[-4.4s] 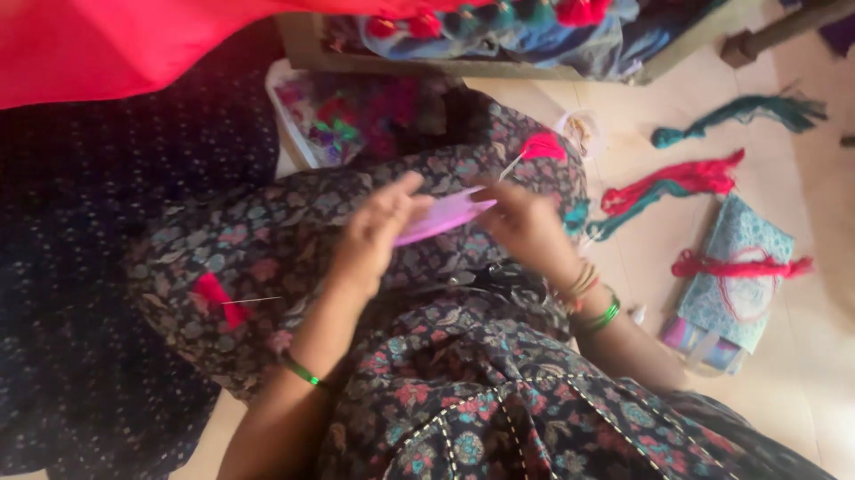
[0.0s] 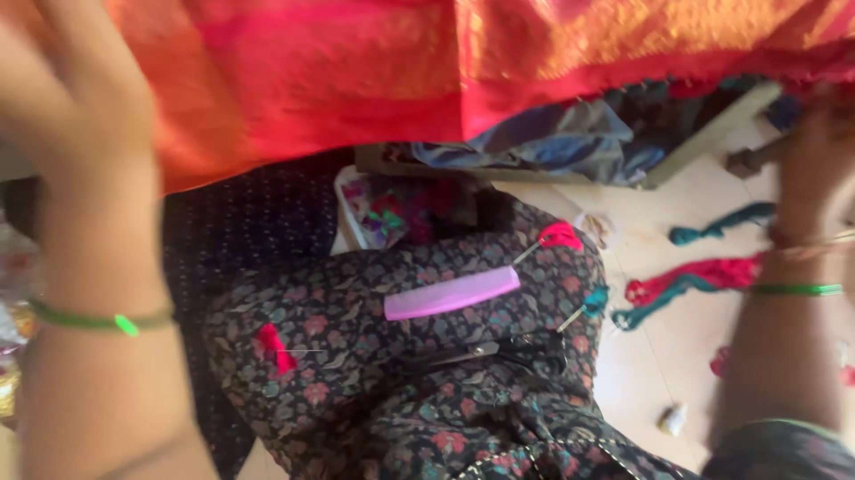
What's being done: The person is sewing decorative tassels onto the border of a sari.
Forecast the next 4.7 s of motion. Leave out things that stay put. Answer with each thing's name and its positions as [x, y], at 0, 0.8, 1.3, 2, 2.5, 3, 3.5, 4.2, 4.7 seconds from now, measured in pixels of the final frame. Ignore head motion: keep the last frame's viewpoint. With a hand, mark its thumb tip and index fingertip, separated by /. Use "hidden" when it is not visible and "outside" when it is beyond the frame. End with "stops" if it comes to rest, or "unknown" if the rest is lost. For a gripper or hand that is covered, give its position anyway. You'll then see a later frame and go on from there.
red and gold sari: [427, 67] [458, 77] [458, 77] [458, 77] [458, 77] [522, 71] [536, 98] [532, 107] [500, 90]
red tassel with needle: [557, 237] [583, 218] [518, 264] [551, 245] [597, 283] [591, 271] [583, 244] [571, 204] [538, 209]
right hand: [804, 96]/[821, 74] [550, 249]/[542, 244] [552, 253]/[551, 248] [574, 265]/[575, 257] [626, 249]/[625, 238] [594, 239]/[594, 237] [572, 188]/[567, 182] [581, 190]/[579, 179] [591, 199]/[602, 184]

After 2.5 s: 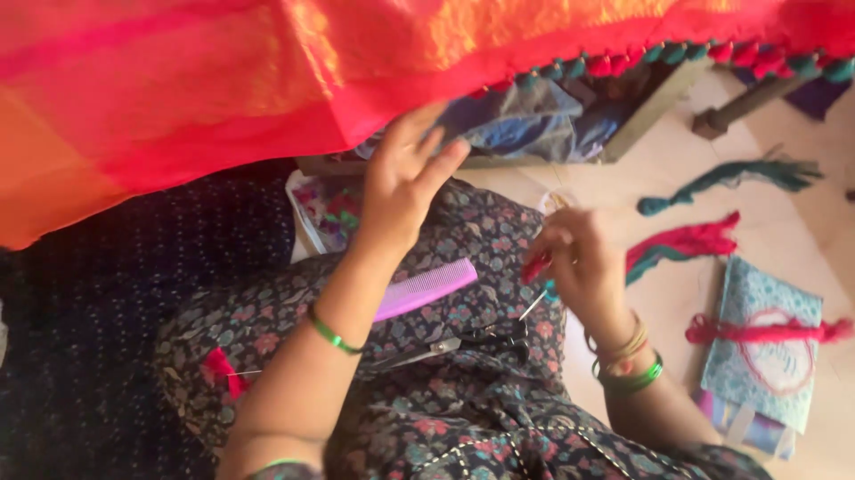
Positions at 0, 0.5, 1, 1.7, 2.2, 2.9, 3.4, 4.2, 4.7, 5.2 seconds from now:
red and gold sari: [334, 73] [392, 63] [394, 83] [389, 90] [370, 81] [352, 107] [334, 132] [319, 129] [360, 106] [381, 97]
red tassel with needle: [536, 268] [525, 256] [513, 230] [497, 194] [464, 201] [470, 180] [477, 175] [484, 158] [472, 153] [476, 163]
left hand: [462, 143]/[451, 110] [486, 126]/[498, 124] [470, 173]/[476, 161] [477, 182]/[481, 168] [464, 162]/[478, 191] [467, 147]/[486, 181] [473, 135]/[498, 129] [480, 151]/[487, 140] [467, 149]/[486, 154] [466, 151]/[467, 155]
right hand: [560, 232]/[556, 222] [525, 225]/[525, 223] [498, 179]/[492, 173] [507, 180]/[502, 170] [510, 185]/[517, 170] [514, 141]/[523, 147] [562, 81]/[572, 77] [558, 198]/[576, 182] [517, 193]/[504, 178] [484, 151]/[468, 150]

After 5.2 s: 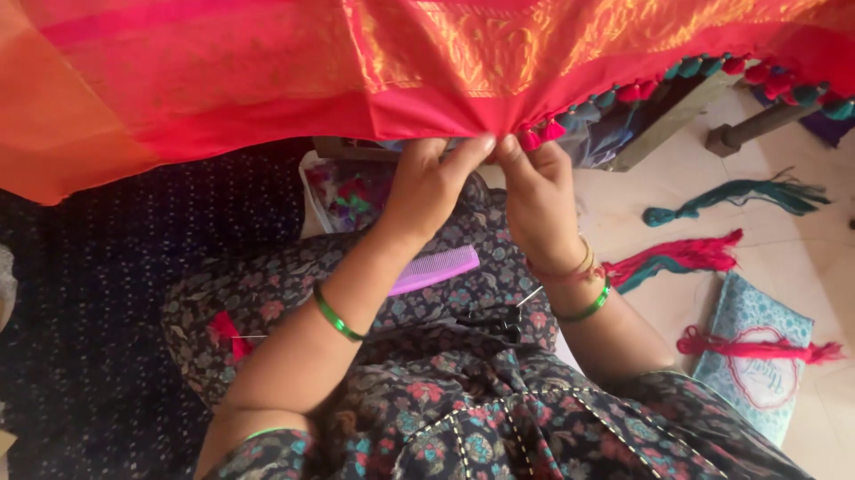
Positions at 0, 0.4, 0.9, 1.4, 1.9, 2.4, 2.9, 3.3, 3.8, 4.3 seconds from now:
red and gold sari: [421, 67] [414, 73] [415, 79] [419, 73] [413, 73] [382, 88] [386, 86] [384, 82] [381, 84] [376, 85]
black-handled scissors: [470, 320] [470, 320] [470, 320] [470, 320] [470, 320] [448, 330] [477, 337] [525, 340] [647, 191] [639, 170]
red tassel with needle: [498, 151] [494, 160] [511, 178] [497, 169] hidden hidden hidden [490, 144] stops
left hand: [489, 137]/[490, 142] [499, 127]/[500, 133] [491, 164]/[497, 149] [491, 158]/[510, 169] [492, 134]/[489, 88] [497, 116]/[489, 136] [499, 133]/[490, 143] [498, 128]/[492, 137] [496, 135]/[485, 144] [490, 135]/[483, 148]
right hand: [506, 140]/[490, 138] [516, 183]/[494, 189] [530, 215]/[519, 217] [553, 163]/[528, 167] [508, 342]/[501, 336] [511, 350]/[491, 331] [524, 352]/[505, 327] [570, 368]/[540, 345] [715, 259]/[706, 219] [698, 235]/[698, 192]

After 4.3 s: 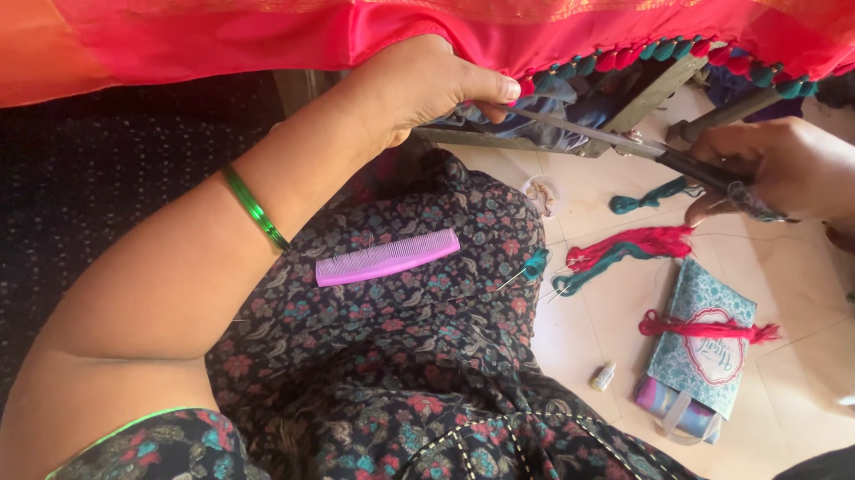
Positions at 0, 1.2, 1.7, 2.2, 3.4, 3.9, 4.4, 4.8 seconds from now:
pink plastic comb: [387, 257] [387, 257] [387, 257] [402, 201] [555, 105] [557, 143] [439, 284] [439, 284]
red and gold sari: [394, 21] [405, 1] [230, 32] [4, 74] outside [416, 9] [405, 9] [424, 9]
black-handled scissors: [648, 151] [482, 301] stops
red tassel with needle: [509, 103] [476, 93] hidden hidden [465, 107] [473, 110] [476, 94] [488, 115]
left hand: [513, 92]/[502, 108] [478, 108]/[470, 100] unknown
right hand: [695, 222]/[698, 180] [498, 66]/[477, 66] [464, 151]/[448, 155] [470, 203]/[459, 184] [592, 111]/[556, 93] [583, 142]/[559, 128] [498, 187]/[496, 166] [501, 90]/[491, 86]

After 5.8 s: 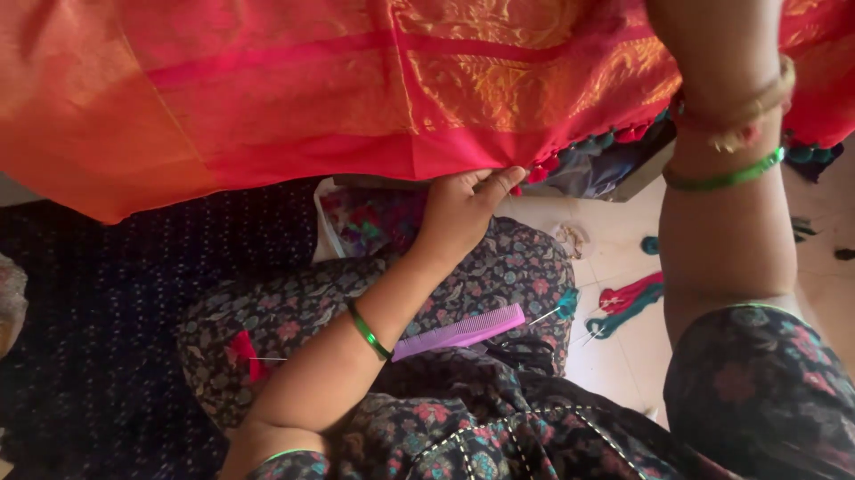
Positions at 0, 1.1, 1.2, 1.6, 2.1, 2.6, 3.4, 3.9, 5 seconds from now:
red and gold sari: [441, 87] [448, 93] [442, 95] [440, 105] [447, 105] [444, 106] [442, 106] [415, 90] [451, 97]
red tassel with needle: [516, 189] [526, 184] [521, 179] [509, 174] [512, 177] [515, 180] [505, 189] hidden [498, 172]
left hand: [518, 171]/[518, 183] [520, 167]/[527, 171] [511, 161]/[522, 166] [496, 154]/[500, 158] [505, 173]/[520, 176] [507, 158]/[520, 163] [515, 172]/[506, 185] [484, 158]/[489, 150] [492, 162]/[496, 160]
right hand: [687, 27]/[683, 37] [533, 228]/[535, 221] [527, 242]/[531, 235] [825, 238]/[813, 240] [507, 233]/[501, 181] [504, 236]/[524, 191] [553, 156]/[537, 152] [485, 141]/[466, 131] [548, 185]/[530, 179]

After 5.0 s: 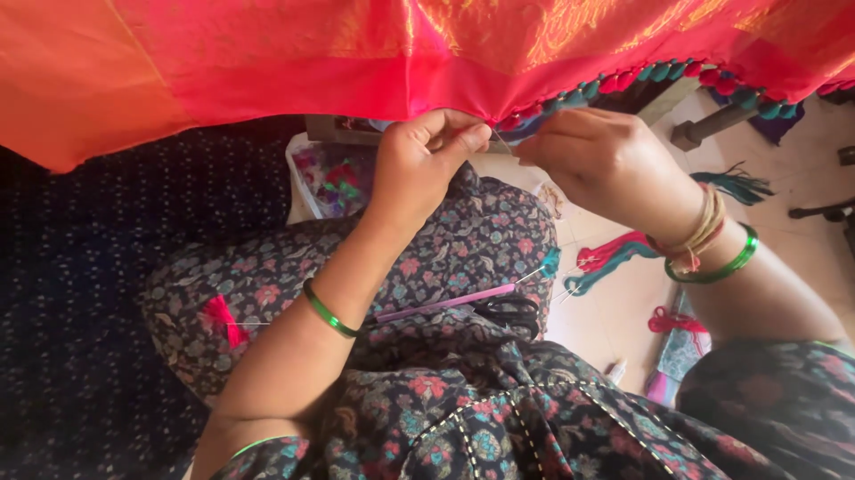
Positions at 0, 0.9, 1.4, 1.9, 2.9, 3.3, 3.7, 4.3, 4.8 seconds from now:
red and gold sari: [434, 56] [431, 39] [404, 38] [425, 45] [425, 50] [426, 48] [416, 47] [411, 50] [420, 55]
red tassel with needle: [486, 141] [486, 124] [454, 124] [490, 119] hidden hidden hidden hidden [496, 130]
left hand: [481, 130]/[484, 128] [473, 136]/[476, 133] [473, 122]/[475, 113] [482, 130]/[482, 123] [484, 128]/[476, 125] [492, 135]/[493, 127] [481, 139]/[483, 133] [473, 137]/[474, 132] [489, 147]/[489, 145]
right hand: [542, 155]/[524, 148] [515, 127]/[515, 111] [481, 110]/[467, 95] [506, 115]/[507, 108] [499, 127]/[504, 122] [514, 132]/[518, 122] [507, 125]/[507, 109] [505, 130]/[498, 116] [544, 151]/[557, 124]

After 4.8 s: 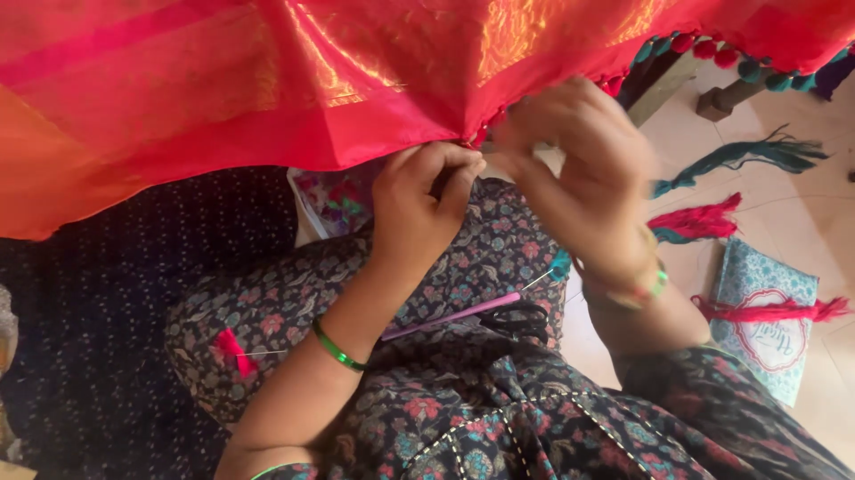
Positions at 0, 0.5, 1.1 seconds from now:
red tassel with needle: [474, 140] [459, 130] [466, 140]
left hand: [470, 158]/[469, 156] [467, 147]/[458, 145] [484, 169]/[478, 159]
right hand: [513, 166]/[522, 139] [639, 224]/[660, 193] [527, 144]/[525, 140]

